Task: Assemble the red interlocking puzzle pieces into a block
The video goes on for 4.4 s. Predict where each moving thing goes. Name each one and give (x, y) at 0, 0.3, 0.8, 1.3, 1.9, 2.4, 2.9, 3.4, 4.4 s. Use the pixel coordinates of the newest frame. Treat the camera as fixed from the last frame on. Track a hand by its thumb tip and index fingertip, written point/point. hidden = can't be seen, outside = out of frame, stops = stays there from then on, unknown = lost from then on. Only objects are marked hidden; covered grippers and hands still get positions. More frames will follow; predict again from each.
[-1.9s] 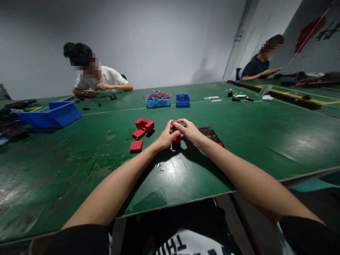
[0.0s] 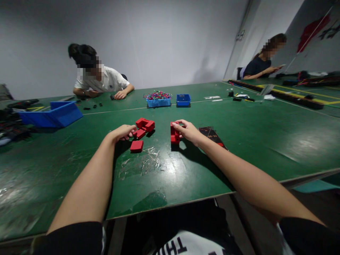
red notched puzzle block: (175, 134) (175, 134) (174, 134) (174, 135) (171, 136) (172, 141) (172, 134) (173, 135) (177, 137)
flat red puzzle piece: (140, 133) (139, 133) (126, 128) (118, 112) (164, 115) (176, 122) (179, 127) (181, 129) (182, 117)
right hand: (171, 124)/(173, 125) (171, 124)/(173, 125) (171, 124)/(172, 125) (170, 125)/(172, 125) (168, 128)/(172, 117) (175, 118)/(167, 123) (177, 116)/(175, 124) (177, 114)/(179, 123) (182, 117)/(183, 114)

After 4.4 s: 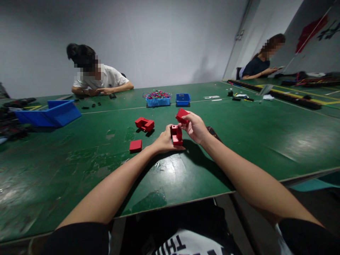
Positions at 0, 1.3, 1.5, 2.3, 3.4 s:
right hand: (182, 117)/(183, 114) (191, 104)/(187, 122) (191, 104)/(185, 123) (180, 110)/(180, 116) (181, 109)/(180, 121)

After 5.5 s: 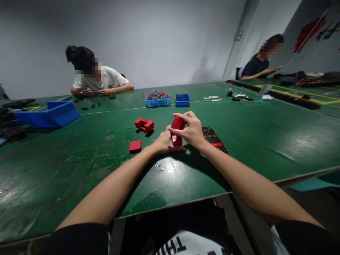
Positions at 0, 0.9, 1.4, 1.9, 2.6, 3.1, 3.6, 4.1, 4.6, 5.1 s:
right hand: (169, 128)/(172, 115) (167, 133)/(167, 118) (180, 113)/(178, 117) (170, 124)/(179, 126) (170, 125)/(177, 127) (173, 124)/(179, 128) (175, 125)/(178, 127) (175, 124)/(179, 128) (166, 133)/(171, 121) (166, 130)/(169, 120)

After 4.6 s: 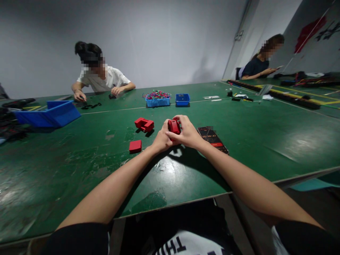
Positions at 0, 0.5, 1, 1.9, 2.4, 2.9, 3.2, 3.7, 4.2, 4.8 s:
left hand: (180, 142)/(172, 120) (180, 143)/(174, 119) (180, 144)/(174, 119) (176, 134)/(174, 120) (177, 133)/(175, 120) (177, 132)/(175, 120) (177, 132)/(175, 120) (175, 133)/(173, 120) (180, 144)/(173, 119) (177, 140)/(169, 119)
right hand: (167, 133)/(172, 121) (168, 130)/(170, 120) (168, 130)/(172, 119) (170, 127)/(174, 122) (171, 127)/(175, 122) (171, 127)/(174, 122) (170, 127)/(174, 122) (169, 126)/(172, 122) (167, 128)/(171, 119) (165, 138)/(170, 115)

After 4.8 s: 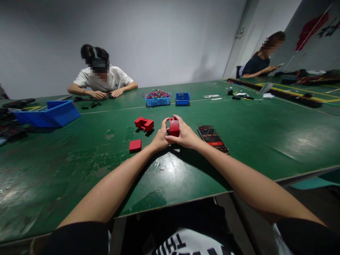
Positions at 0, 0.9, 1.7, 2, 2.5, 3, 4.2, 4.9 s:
red notched puzzle block: (174, 130) (192, 113) hidden hidden (220, 119) stops
flat red puzzle piece: (175, 125) (195, 109) hidden hidden (221, 114) stops
red notched puzzle block: (144, 124) (144, 124) (144, 124) (144, 124) (141, 123) (158, 116) (180, 121) (175, 130)
left hand: (178, 140)/(170, 119) (178, 139)/(176, 134) (178, 139)/(175, 134) (173, 135)/(171, 129) (154, 129)/(155, 122) (165, 128)/(171, 126) (174, 128)/(172, 121) (171, 129)/(172, 133)
right hand: (166, 138)/(172, 115) (189, 115)/(193, 106) unknown

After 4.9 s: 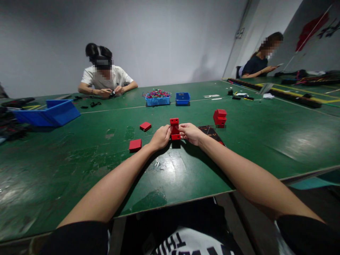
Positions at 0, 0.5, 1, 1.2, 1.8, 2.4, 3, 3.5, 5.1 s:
red notched puzzle block: (175, 130) (175, 130) (175, 130) (176, 130) (175, 130) (175, 130) (175, 130) (174, 129) (178, 124)
right hand: (171, 128)/(178, 130) (171, 129)/(176, 131) (173, 130)/(174, 131) (175, 130)/(175, 131) (174, 129)/(176, 132) (173, 129)/(176, 132) (174, 129)/(176, 132) (174, 131)/(175, 132) (173, 127)/(176, 121)

